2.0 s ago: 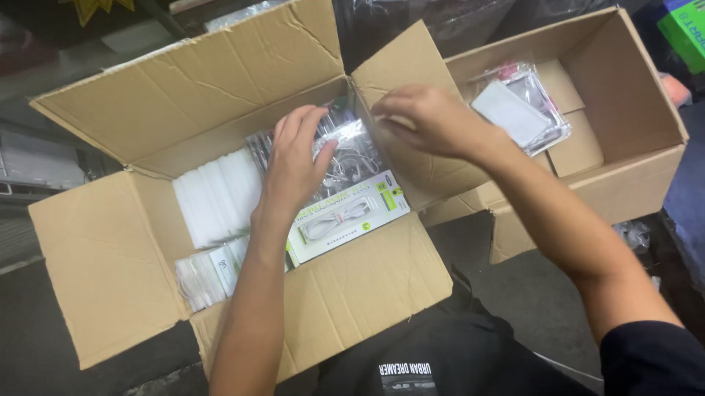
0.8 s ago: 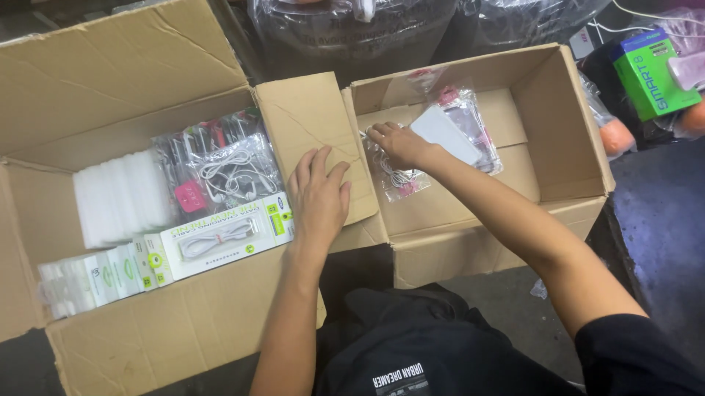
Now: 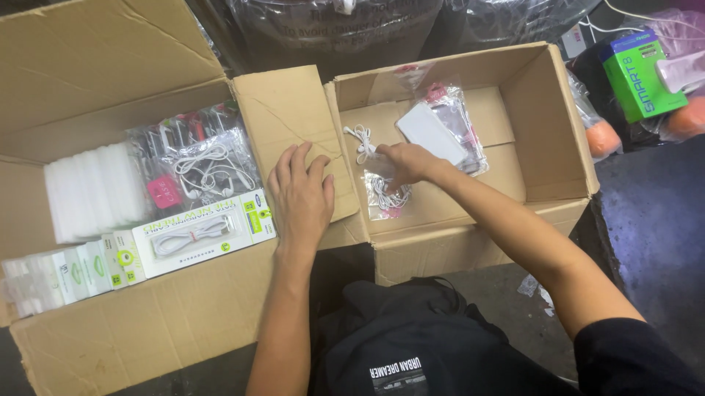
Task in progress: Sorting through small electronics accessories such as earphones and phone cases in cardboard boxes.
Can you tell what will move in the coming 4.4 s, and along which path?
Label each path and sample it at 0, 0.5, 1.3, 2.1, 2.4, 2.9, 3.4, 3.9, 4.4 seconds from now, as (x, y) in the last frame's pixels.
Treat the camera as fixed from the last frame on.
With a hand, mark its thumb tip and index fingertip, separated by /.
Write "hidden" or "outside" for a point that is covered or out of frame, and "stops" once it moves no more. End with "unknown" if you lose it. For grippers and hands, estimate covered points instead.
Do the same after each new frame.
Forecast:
white wired earphones: (361, 143) (361, 143) (346, 156) (184, 184) (251, 214) (225, 233) (207, 249) stops
clear plastic bag with pink label: (387, 194) (383, 203) (326, 156) outside outside outside outside outside outside
left hand: (330, 180)/(326, 160) (330, 180)/(325, 162) (328, 170)/(310, 140) (201, 181)/(198, 163) (257, 217)/(254, 198) (226, 217)/(225, 203) (227, 200)/(225, 195) (214, 204)/(221, 197) (221, 226)/(210, 216)
right hand: (391, 192)/(380, 155) (379, 194)/(376, 180) (361, 144)/(358, 130) (256, 152)/(259, 141) (267, 145)/(266, 133) (248, 159)/(253, 149) (210, 219)/(207, 175) (228, 189)/(215, 176) (237, 181)/(227, 158)

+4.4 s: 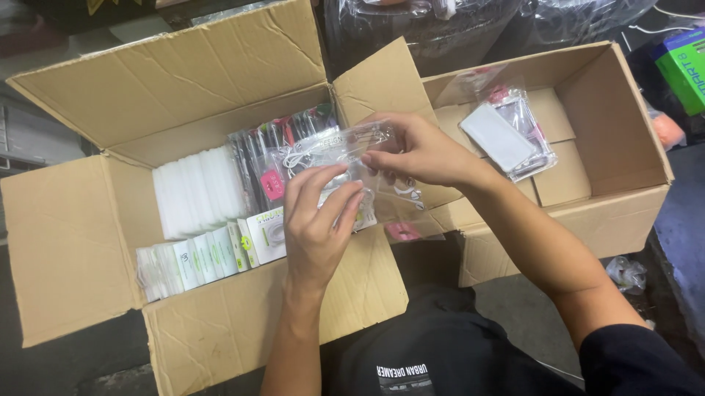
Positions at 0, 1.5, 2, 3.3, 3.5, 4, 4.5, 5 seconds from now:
clear plastic bag with pink label: (369, 171) (343, 179) (345, 171) (350, 169) (347, 166) (350, 165) (349, 169) (342, 169)
left hand: (358, 196)/(355, 184) (296, 187)/(306, 184) (284, 187)/(291, 186) (336, 199)/(330, 192) (350, 218)/(325, 182) (332, 209)/(342, 183) (323, 194)/(333, 193) (324, 201)/(322, 193)
right hand: (367, 157)/(352, 138) (361, 220)/(341, 154) (381, 190)/(362, 150) (391, 178)/(366, 148) (389, 184)/(366, 146) (402, 160)/(359, 121) (392, 171)/(354, 130) (389, 178)/(350, 129)

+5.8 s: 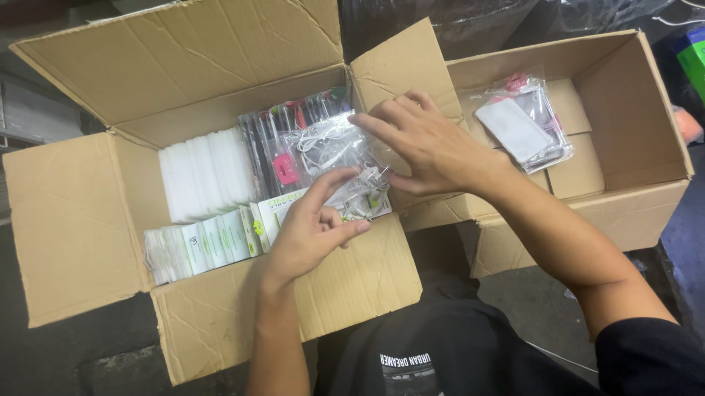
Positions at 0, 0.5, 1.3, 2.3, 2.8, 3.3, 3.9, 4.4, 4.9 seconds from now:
white wired earphones: (361, 201) (361, 201) (361, 201) (361, 201) (361, 201) (361, 201) (361, 201) (361, 187) (289, 185)
clear plastic bag with pink label: (363, 160) (358, 147) (355, 129) (352, 152) (341, 152) (357, 146) (364, 139) stops
left hand: (363, 223)/(355, 174) (330, 194)/(334, 177) (295, 182)/(306, 157) (321, 186)/(340, 172) (329, 204)/(329, 177) (290, 175)/(281, 157) (360, 192)/(351, 173) (342, 188)/(336, 178) (252, 188)/(254, 181)
right hand: (393, 175)/(356, 114) (405, 153)/(378, 96) (394, 117)/(399, 64) (377, 210)/(329, 121) (380, 175)/(335, 120) (422, 155)/(378, 101) (419, 145)/(386, 86) (424, 146)/(391, 85) (418, 145)/(388, 91)

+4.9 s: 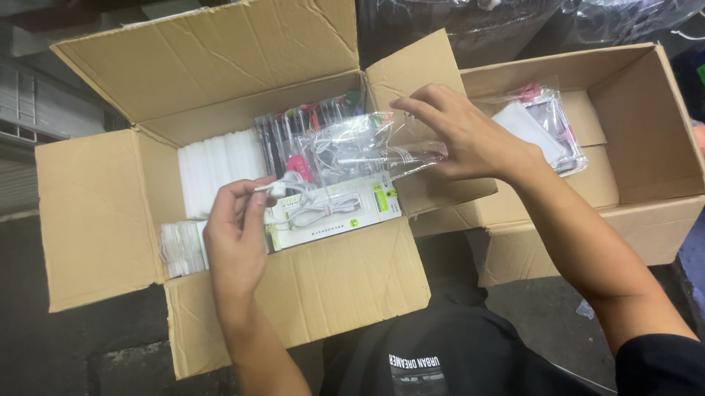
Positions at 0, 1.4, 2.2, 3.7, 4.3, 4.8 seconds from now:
white wired earphones: (293, 191) (336, 187) (328, 181) (339, 186) (344, 159) (340, 154)
clear plastic bag with pink label: (372, 148) (376, 176) (370, 175) (368, 173) (353, 151) (344, 148)
left hand: (260, 193)/(262, 187) (318, 177)/(313, 167) (311, 165)/(319, 155) (343, 180)/(346, 163) (319, 156)/(315, 128) (281, 131)/(286, 115)
right hand: (423, 156)/(394, 103) (388, 205)/(355, 140) (398, 201)/(362, 144) (367, 156)/(358, 156) (390, 136)/(372, 136) (396, 136)/(377, 139)

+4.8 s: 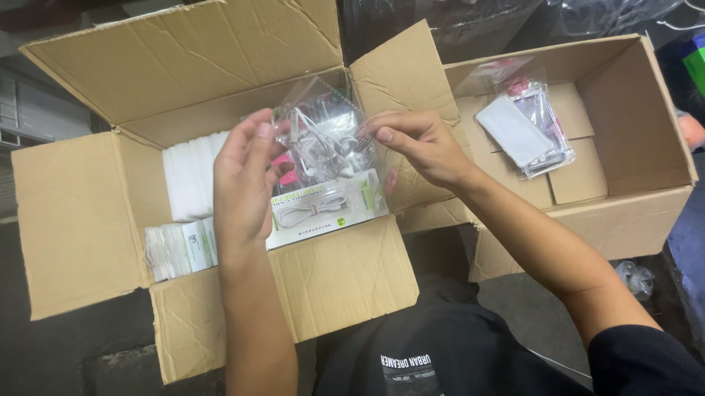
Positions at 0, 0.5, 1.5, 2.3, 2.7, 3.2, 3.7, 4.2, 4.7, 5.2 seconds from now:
white wired earphones: (325, 152) (336, 153) (340, 147) (347, 148) (350, 165) (348, 164) (359, 179) (357, 158) (361, 177) (358, 180)
clear plastic bag with pink label: (331, 145) (336, 145) (339, 130) (336, 137) (341, 151) (345, 149) (352, 155) (353, 140) (357, 152) (355, 173)
left hand: (265, 129)/(271, 113) (310, 113)/(304, 106) (354, 170)/(316, 90) (332, 140)/(315, 118) (334, 140)/(322, 124) (340, 144)/(331, 135) (345, 149)/(334, 139) (343, 153)/(334, 132) (340, 160)/(334, 139) (306, 174)/(330, 159)
right hand: (383, 132)/(364, 136) (387, 163)/(370, 123) (380, 87)/(367, 94) (378, 125)/(380, 115) (372, 132)/(374, 122) (373, 139)/(376, 123) (376, 138)/(376, 116) (373, 134)/(380, 120) (375, 141)/(379, 127) (397, 127)/(384, 126)

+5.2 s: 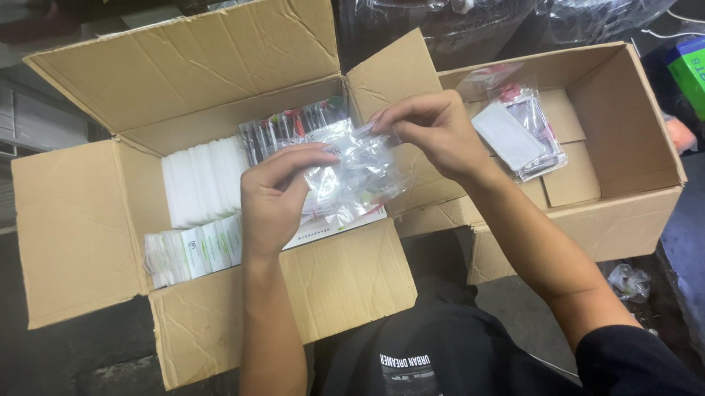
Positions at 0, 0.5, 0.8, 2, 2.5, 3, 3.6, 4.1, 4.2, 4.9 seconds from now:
white wired earphones: (355, 181) (357, 163) (357, 160) (351, 154) (344, 162) (338, 140) (318, 153) (306, 140) stops
clear plastic bag with pink label: (352, 174) (351, 157) (349, 157) (348, 151) (339, 157) (340, 129) (320, 148) (306, 141) stops
left hand: (303, 176)/(327, 161) (332, 176)/(311, 127) (343, 175)/(334, 143) (345, 162)/(309, 119) (315, 167)/(291, 125) (310, 163)/(297, 139) (279, 153)/(281, 144) (281, 172)/(292, 168) (287, 174)/(296, 171) (305, 161)/(289, 115)
right hand: (393, 128)/(380, 128) (398, 120)/(381, 122) (375, 153)/(373, 119) (364, 157)/(363, 135) (370, 147)/(363, 127) (370, 142)/(377, 97) (347, 138)/(337, 118) (348, 121)/(321, 110) (342, 123)/(321, 109) (336, 149)/(308, 110)

